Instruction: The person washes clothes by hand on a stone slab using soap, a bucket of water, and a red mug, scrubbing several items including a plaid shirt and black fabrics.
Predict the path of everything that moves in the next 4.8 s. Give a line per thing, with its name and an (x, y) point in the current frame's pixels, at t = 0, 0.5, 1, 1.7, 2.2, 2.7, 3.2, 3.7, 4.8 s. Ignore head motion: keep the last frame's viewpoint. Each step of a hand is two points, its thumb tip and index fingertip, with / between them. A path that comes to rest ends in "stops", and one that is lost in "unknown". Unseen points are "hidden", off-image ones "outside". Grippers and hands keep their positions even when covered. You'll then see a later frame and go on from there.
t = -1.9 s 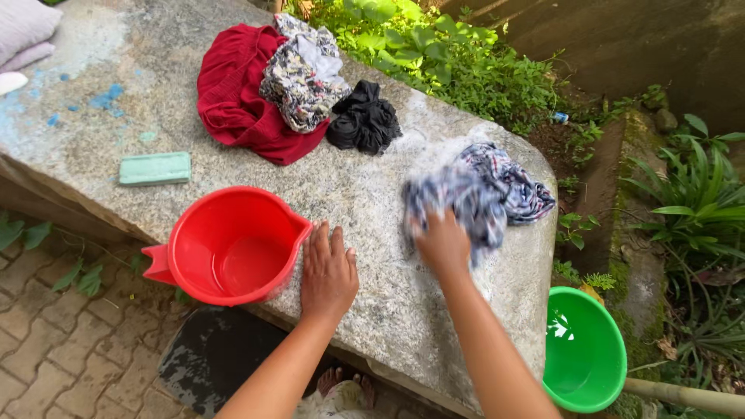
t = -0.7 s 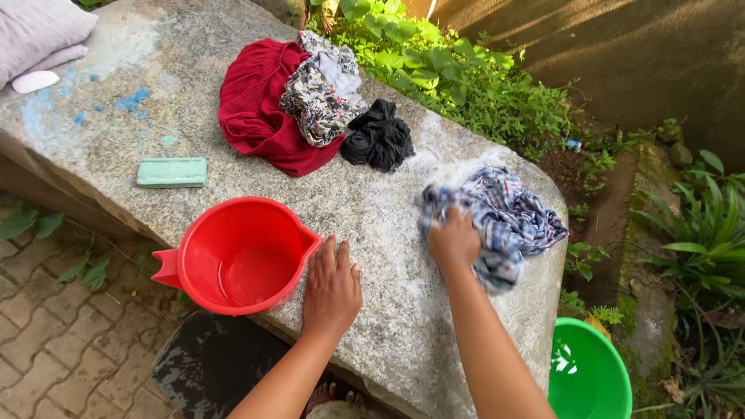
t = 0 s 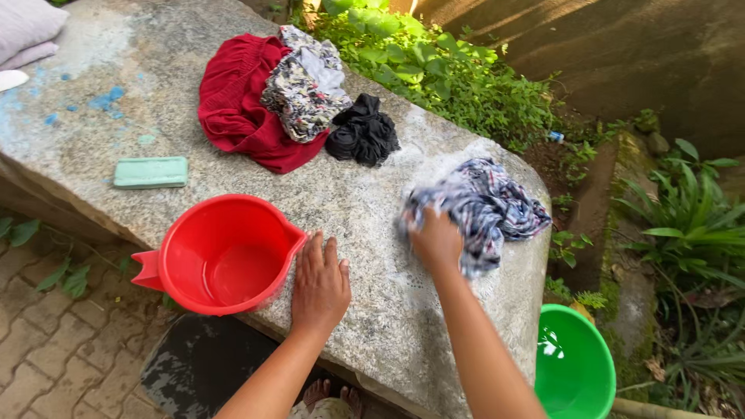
blue plaid shirt: (477, 212) (478, 209) (481, 205) (481, 222) (482, 219) (479, 222) (490, 230) (488, 220) (471, 215)
right hand: (414, 226)/(426, 215) (422, 233)/(432, 220) (412, 208)/(438, 184) (416, 252)/(435, 255) (429, 248)/(447, 243) (432, 252)/(452, 245) (450, 264)/(457, 246) (474, 275)/(484, 270) (419, 268)/(421, 241)

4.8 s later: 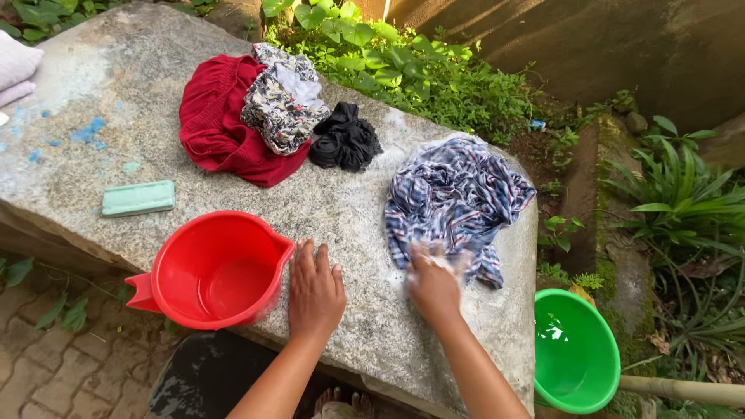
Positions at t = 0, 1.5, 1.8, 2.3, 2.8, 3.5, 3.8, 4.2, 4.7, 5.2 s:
blue plaid shirt: (454, 207) (467, 194) (470, 208) (452, 188) (458, 212) (446, 195) (440, 164) (465, 176) (443, 219) (449, 200)
left hand: (336, 265)/(321, 246) (346, 277)/(340, 258) (281, 237)/(278, 235) (245, 193)/(244, 189) (418, 183)/(405, 166) (362, 199)/(358, 189) (369, 108)/(371, 103) (410, 150)/(412, 144) (233, 234)/(226, 228) (245, 265)/(241, 268)
right hand: (409, 264)/(409, 238) (488, 119)/(493, 95) (446, 201)/(443, 186) (410, 198)/(427, 185) (433, 162)/(418, 163) (410, 206)/(410, 195) (502, 105)/(504, 101) (564, 106)/(567, 105) (389, 273)/(389, 241) (410, 264)/(410, 233)

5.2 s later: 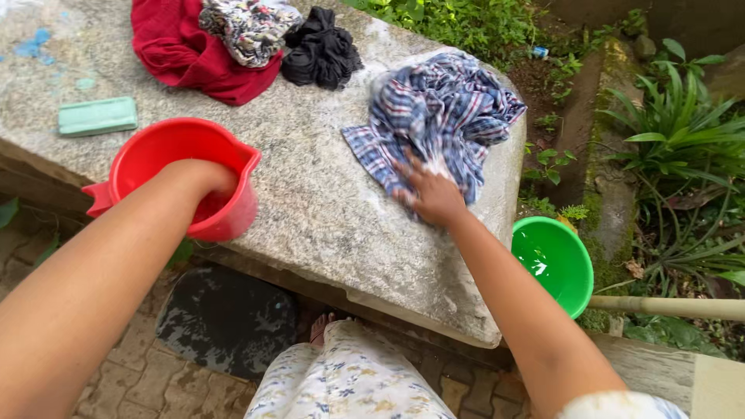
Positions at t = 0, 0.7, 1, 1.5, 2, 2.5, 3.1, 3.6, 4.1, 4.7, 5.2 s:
blue plaid shirt: (438, 126) (440, 111) (443, 124) (437, 122) (435, 125) (444, 127) (440, 128) (435, 127) (431, 125) (443, 131) (443, 138)
left hand: (230, 198)/(227, 202) (245, 184)/(244, 190) (228, 149)/(220, 155) (373, 233)/(368, 237) (435, 259)/(434, 270) (224, 155)/(223, 176) (216, 110)/(202, 114) (391, 244)/(393, 249) (406, 237)/(403, 242) (237, 193)/(241, 199) (238, 202)/(242, 210)
right hand: (397, 194)/(398, 163) (393, 162)/(393, 137) (395, 179)/(397, 152) (389, 178)/(394, 147) (388, 179)/(393, 149) (393, 182)/(398, 153) (388, 180)/(395, 152) (384, 181)/(391, 152) (386, 186)/(388, 160) (373, 175)/(386, 174) (377, 187)/(369, 158)

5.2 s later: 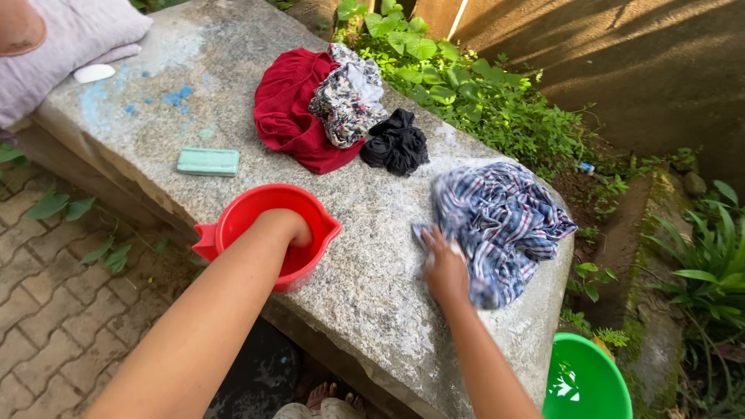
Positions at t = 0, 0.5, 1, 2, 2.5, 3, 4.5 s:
blue plaid shirt: (498, 227) (498, 223) (497, 221) (501, 219) (477, 208) (503, 218) (466, 226)
left hand: (301, 243)/(300, 250) (309, 247)/(312, 247) (304, 236)/(306, 228) (311, 235)/(308, 241) (303, 242)/(300, 249) (297, 249)/(292, 258) (289, 256)/(281, 268)
right hand: (427, 257)/(424, 229) (429, 258)/(433, 228) (436, 263)/(438, 229) (434, 216)/(447, 201) (398, 195)/(414, 178) (422, 204)/(434, 186) (461, 226)/(482, 204)

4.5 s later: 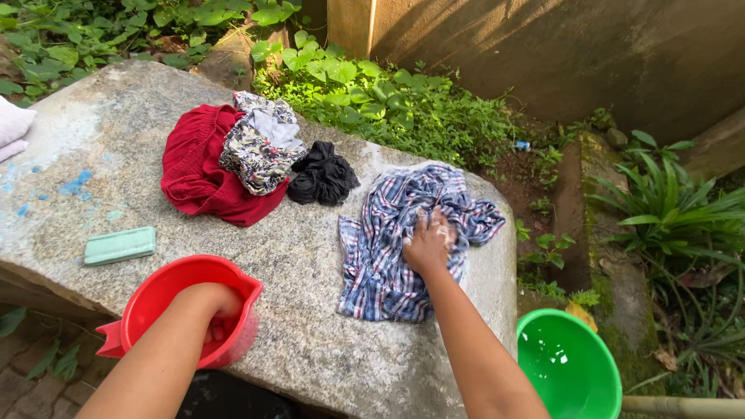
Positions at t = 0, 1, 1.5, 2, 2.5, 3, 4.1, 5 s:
blue plaid shirt: (410, 239) (393, 238) (401, 186) (410, 228) (422, 216) stops
left hand: (237, 321)/(232, 336) (235, 311)/(232, 327) (248, 292)/(244, 305) (292, 229)/(292, 224) (314, 296)/(310, 290) (308, 322)/(305, 313) (322, 302)/(310, 280) (328, 305)/(316, 285)
right hand: (405, 239)/(419, 213) (405, 141)/(414, 145) (399, 174)/(413, 166) (395, 253)/(400, 231) (412, 250)/(427, 231) (388, 275)/(394, 259) (389, 261)/(404, 249) (383, 253)/(397, 258)

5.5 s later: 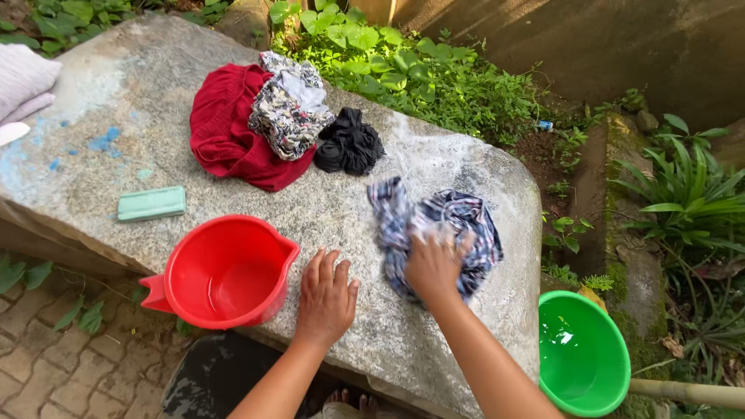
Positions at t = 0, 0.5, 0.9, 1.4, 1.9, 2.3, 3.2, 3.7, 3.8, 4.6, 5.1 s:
blue plaid shirt: (440, 239) (444, 238) (449, 201) (441, 189) (431, 168) (433, 198) (438, 221) (439, 218) (439, 180) (427, 196) (429, 205)
left hand: (355, 282)/(344, 261) (352, 279)/(341, 259) (354, 289)/(343, 267) (351, 283)/(340, 260) (352, 265)/(339, 244) (350, 261)/(338, 241) (353, 273)/(341, 253) (354, 274)/(340, 253) (356, 276)/(342, 255) (352, 268)/(339, 247) (348, 275)/(334, 255)
right hand: (416, 256)/(415, 230) (436, 250)/(430, 234) (397, 190)/(416, 177) (395, 197)/(421, 183) (429, 185)/(436, 173) (394, 225)/(426, 212) (407, 249)/(434, 238) (415, 241)/(431, 229) (420, 195)/(438, 193) (403, 218)/(418, 214) (413, 247)/(407, 232)

